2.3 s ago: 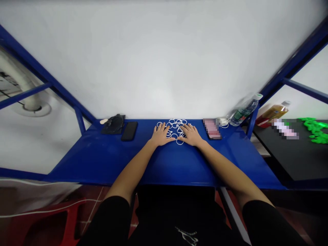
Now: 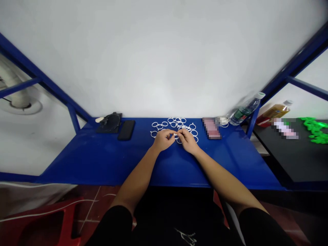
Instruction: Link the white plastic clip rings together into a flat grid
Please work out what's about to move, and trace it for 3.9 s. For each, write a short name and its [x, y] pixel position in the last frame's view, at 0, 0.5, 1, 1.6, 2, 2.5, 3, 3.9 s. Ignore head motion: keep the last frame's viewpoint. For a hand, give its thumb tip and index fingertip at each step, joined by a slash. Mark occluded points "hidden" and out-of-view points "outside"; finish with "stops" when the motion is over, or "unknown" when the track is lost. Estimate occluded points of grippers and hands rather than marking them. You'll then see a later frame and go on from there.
white plastic clip ring: [174, 137] [171, 139] [173, 146] [174, 150] stops
white plastic clip ring: hidden hidden hidden [179, 133] [178, 137] [177, 137] [174, 134] [171, 148]
left hand: [173, 135]/[177, 133] [169, 134]/[171, 136] [172, 141]/[176, 142] [177, 136]/[178, 129] [177, 134]/[175, 136] [177, 135]/[174, 136] [176, 135]/[177, 133] [179, 146]/[176, 145]
right hand: [179, 133]/[177, 135] [178, 135]/[176, 136] [180, 139]/[178, 134] [182, 132]/[181, 132] [179, 133]/[180, 134] [181, 135]/[179, 134] [187, 130]/[183, 126] [182, 136]/[179, 134]

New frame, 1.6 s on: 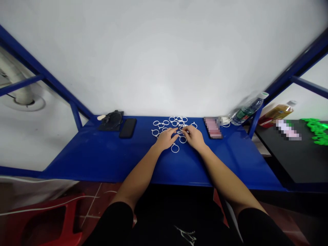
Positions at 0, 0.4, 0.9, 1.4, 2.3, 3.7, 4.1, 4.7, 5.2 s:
white plastic clip ring: [180, 132] [179, 136] [178, 136] [175, 133] [172, 147] [171, 155] stops
white plastic clip ring: [183, 139] [183, 139] [183, 139] [183, 139] [181, 137] [179, 139] [179, 142] [179, 147] [180, 148]
left hand: [178, 135]/[179, 128] [178, 133]/[176, 135] [178, 134]/[175, 135] [177, 134]/[178, 132] [180, 145]/[177, 144] [180, 137]/[176, 143] [170, 128]/[169, 132] [182, 143]/[181, 142] [183, 144]/[182, 144]
right hand: [183, 131]/[182, 131] [181, 132]/[182, 133] [182, 134]/[180, 133] [188, 129]/[184, 125] [183, 135]/[180, 133] [182, 137]/[180, 137] [183, 141]/[178, 141] [195, 138]/[191, 136] [190, 137]/[187, 138]

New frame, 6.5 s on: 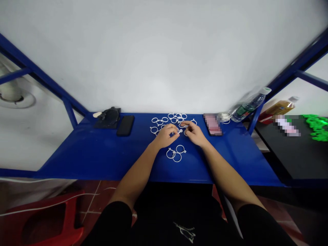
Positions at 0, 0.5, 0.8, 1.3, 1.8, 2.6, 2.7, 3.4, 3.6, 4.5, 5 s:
white plastic clip ring: [177, 132] [172, 145] [171, 147] stops
white plastic clip ring: [187, 132] [187, 132] [184, 131] [177, 134] [179, 134] [176, 144] stops
white plastic clip ring: hidden hidden hidden hidden hidden [195, 128] [195, 128] [189, 133] [188, 133] [180, 136] [181, 144]
left hand: [179, 134]/[177, 135] [181, 143]/[173, 145] [179, 137]/[179, 134] [176, 132]/[175, 131] [178, 132]/[178, 135] [183, 143]/[175, 147] unknown
right hand: [187, 132]/[182, 124] [194, 133]/[188, 131] [188, 133]/[186, 134] [180, 134]/[178, 131] [183, 132]/[179, 133] [196, 128]/[193, 124] [194, 130]/[192, 127] [186, 137]/[186, 133] [187, 136]/[186, 137] [184, 135]/[180, 136] [197, 126]/[194, 121]

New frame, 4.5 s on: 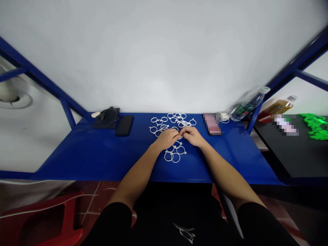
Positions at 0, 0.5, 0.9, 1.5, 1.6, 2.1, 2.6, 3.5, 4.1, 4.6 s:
white plastic clip ring: [180, 135] [181, 143] stops
white plastic clip ring: [193, 122] [194, 121] [194, 124] [179, 130] [179, 131] [183, 131] [187, 139] stops
white plastic clip ring: [175, 129] [175, 129] [175, 129] [175, 129] [175, 129] [175, 129] [175, 129] [170, 126] [171, 128] [178, 137]
left hand: [181, 135]/[177, 139] [184, 140]/[180, 144] [183, 139]/[182, 140] [176, 128]/[177, 131] [177, 129]/[178, 133] [177, 130]/[177, 128] [172, 134]/[174, 132] [173, 127]/[174, 125] [169, 130]/[173, 130] [178, 139]/[181, 137]
right hand: [184, 135]/[180, 136] [196, 125]/[193, 121] [194, 124]/[194, 125] [182, 129]/[180, 127] [183, 130]/[180, 130] [189, 130]/[184, 131] [188, 136]/[183, 137] [190, 126]/[186, 122] [186, 126]/[186, 126] [190, 121]/[189, 122]

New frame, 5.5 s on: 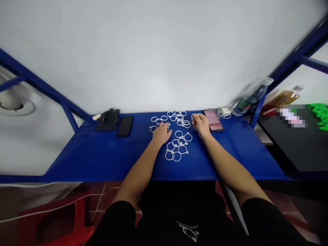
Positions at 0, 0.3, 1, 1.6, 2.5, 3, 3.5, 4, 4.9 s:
white plastic clip ring: [194, 120] [194, 118] [192, 116] [190, 117] [182, 128] [179, 136] hidden hidden hidden
white plastic clip ring: [167, 127] [166, 125] [167, 125] [167, 126] [177, 133] [176, 137] hidden hidden hidden
left hand: [170, 129]/[170, 123] [167, 126]/[170, 124] [169, 124]/[171, 122] [167, 127]/[171, 127] [177, 135]/[179, 134] [180, 141]/[177, 137] [182, 140]/[178, 136] [182, 141]/[179, 140] [170, 129]/[172, 129]
right hand: [194, 113]/[194, 118] [191, 115]/[197, 119] [188, 119]/[189, 116] [188, 122]/[187, 118] [186, 130]/[180, 132] [182, 135]/[180, 136] [180, 135]/[177, 135] [183, 137]/[180, 138] [187, 127]/[183, 126]

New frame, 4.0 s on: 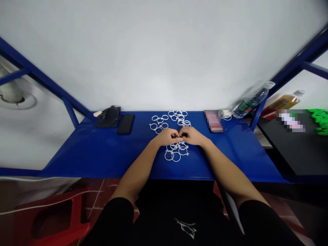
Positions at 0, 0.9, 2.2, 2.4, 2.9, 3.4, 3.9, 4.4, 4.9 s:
white plastic clip ring: hidden [186, 126] [188, 134] [188, 134] [188, 134] [188, 134] [188, 134] [188, 134] [189, 127]
white plastic clip ring: [165, 126] [168, 127] [170, 128] [169, 124] [167, 123] [170, 127] [174, 131] [180, 137] [179, 138]
left hand: [182, 140]/[179, 140] [171, 128]/[173, 128] [170, 122]/[169, 121] [171, 122]/[171, 119] [170, 124]/[170, 124] [166, 126]/[169, 128] [173, 131]/[176, 130] [178, 136]/[182, 135] [162, 123]/[162, 122]
right hand: [183, 137]/[180, 138] [187, 127]/[184, 126] [189, 123]/[186, 121] [190, 121]/[186, 120] [191, 123]/[186, 122] [188, 128]/[182, 126] [185, 138]/[181, 138] [187, 132]/[187, 127] [190, 126]/[188, 122]

